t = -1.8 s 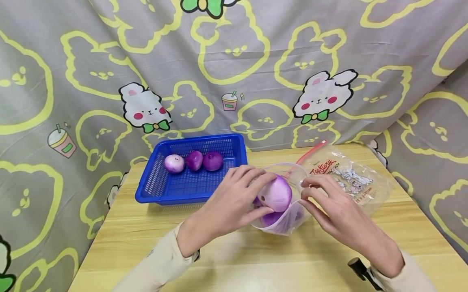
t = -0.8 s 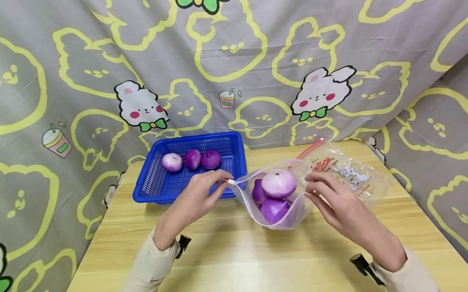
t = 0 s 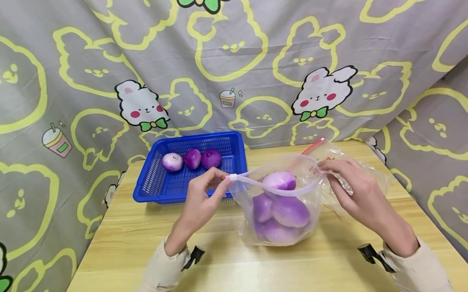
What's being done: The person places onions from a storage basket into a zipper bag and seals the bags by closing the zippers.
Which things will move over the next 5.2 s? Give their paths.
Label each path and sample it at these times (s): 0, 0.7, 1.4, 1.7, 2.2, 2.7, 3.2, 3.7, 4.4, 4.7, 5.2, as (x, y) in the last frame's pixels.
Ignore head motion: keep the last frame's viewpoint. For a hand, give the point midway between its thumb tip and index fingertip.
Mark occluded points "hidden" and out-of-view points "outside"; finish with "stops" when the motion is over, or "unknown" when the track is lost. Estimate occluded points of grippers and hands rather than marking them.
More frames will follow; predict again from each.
clear bag with pale pink zipper: (279, 203) (276, 207) (273, 210) (273, 210) (274, 211) (273, 206) (273, 201) (273, 199) (274, 197) (271, 194) (269, 194)
left hand: (229, 182) (239, 184) (241, 187) (241, 188) (239, 188) (235, 186) (231, 183) (229, 182) (221, 178) (216, 176) (213, 174)
right hand: (326, 174) (248, 179) (245, 187) (245, 187) (249, 187) (257, 183) (267, 181) (276, 182) (285, 179) (292, 173) (305, 171)

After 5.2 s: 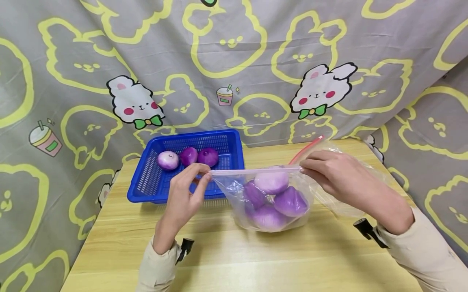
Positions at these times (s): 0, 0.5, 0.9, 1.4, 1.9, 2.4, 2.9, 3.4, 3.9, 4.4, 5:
clear bag with pale pink zipper: (269, 198) (272, 196) (282, 198) (281, 194) (275, 197) (289, 191) (295, 173) (298, 170) stops
large pale purple onion: (271, 180) (271, 181) (272, 181) (272, 176) (273, 177) (282, 171) hidden hidden hidden hidden hidden
printed clear bag with red zipper: (339, 168) (339, 168) (339, 168) (339, 168) (345, 175) (353, 173) (377, 146) (355, 153) (304, 182) (259, 193) (259, 213)
left hand: (210, 175) (209, 174) (210, 176) (218, 184) (218, 190) (238, 176) (254, 172) (259, 178) (251, 177) (234, 196) (237, 212)
right hand: (304, 171) (320, 171) (326, 175) (324, 161) (322, 184) (345, 172) (387, 153) (352, 163) (309, 194) (289, 212) (282, 232)

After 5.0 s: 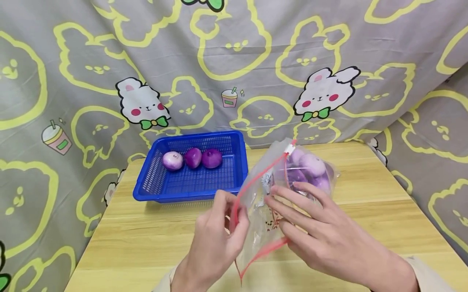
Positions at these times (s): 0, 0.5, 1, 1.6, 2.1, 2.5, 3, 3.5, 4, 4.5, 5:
printed clear bag with red zipper: (266, 203) (265, 211) (265, 215) (263, 227) (267, 226) (274, 220) (280, 222) (282, 221) (286, 224) (289, 227) (291, 229)
left hand: (242, 210) (244, 214) (233, 211) (229, 208) (239, 199) (237, 208) (249, 214) (247, 214) (234, 197) (222, 174) (220, 158)
right hand: (285, 229) (289, 228) (292, 238) (284, 239) (298, 244) (291, 219) (294, 215) (299, 214) (304, 214) (305, 216) (306, 219)

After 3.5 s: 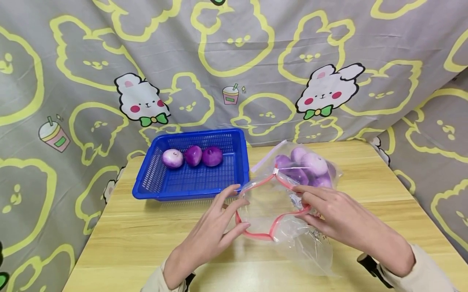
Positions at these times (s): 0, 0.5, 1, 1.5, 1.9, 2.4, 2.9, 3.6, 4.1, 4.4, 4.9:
printed clear bag with red zipper: (284, 222) (288, 225) (292, 228) (294, 230) (295, 231) (293, 234) (292, 234) stops
purple onion: (213, 157) (213, 157) (213, 157) (213, 157) (213, 157) (213, 157) (216, 156) (217, 158) (218, 160) (220, 153) (228, 152)
left hand: (248, 214) (235, 197) (223, 173) (221, 157) (222, 153) (222, 150) (218, 151) (218, 155) (219, 154) (221, 150) (229, 152)
right hand: (302, 215) (307, 216) (308, 218) (309, 220) (311, 222) (307, 223) (306, 225) stops

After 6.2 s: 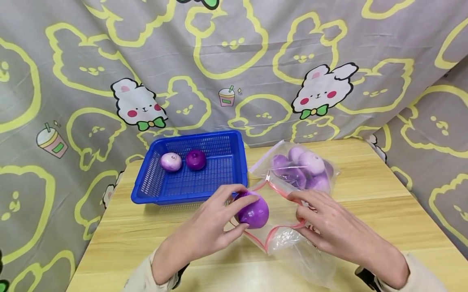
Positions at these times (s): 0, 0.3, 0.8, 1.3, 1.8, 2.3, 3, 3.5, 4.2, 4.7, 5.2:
printed clear bag with red zipper: (285, 234) (284, 234) (284, 237) (281, 229) (279, 226) stops
purple onion: (252, 211) (256, 213) (266, 211) (292, 220) (291, 217) stops
left hand: (254, 214) (259, 215) (269, 213) (257, 213) (227, 191) (214, 180) (203, 164) (201, 157) (201, 149) (199, 157) (200, 162)

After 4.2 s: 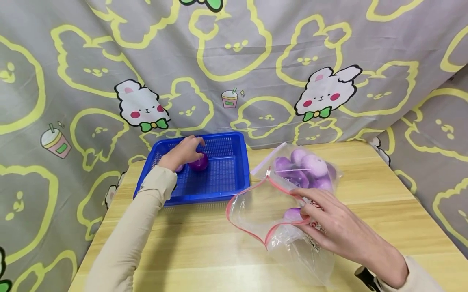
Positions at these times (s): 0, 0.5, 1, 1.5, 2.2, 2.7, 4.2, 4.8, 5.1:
printed clear bag with red zipper: (282, 226) (283, 227) (281, 226) (281, 226) (282, 228) (281, 228) (274, 227) stops
purple onion: (295, 217) (297, 218) (296, 217) (295, 217) (296, 218) (295, 218) (288, 217) (283, 214) (280, 213)
dark purple onion: (199, 163) (201, 161) (202, 162) (200, 160) (208, 157) (208, 155) (211, 171) (231, 193) (240, 197)
left hand: (203, 151) (201, 158) (202, 163) (202, 161) (210, 156) (208, 154) (209, 169) (230, 194) (239, 201)
right hand: (299, 223) (304, 225) (302, 225) (304, 225) (305, 226) (305, 227) (293, 224) (286, 220) (284, 217)

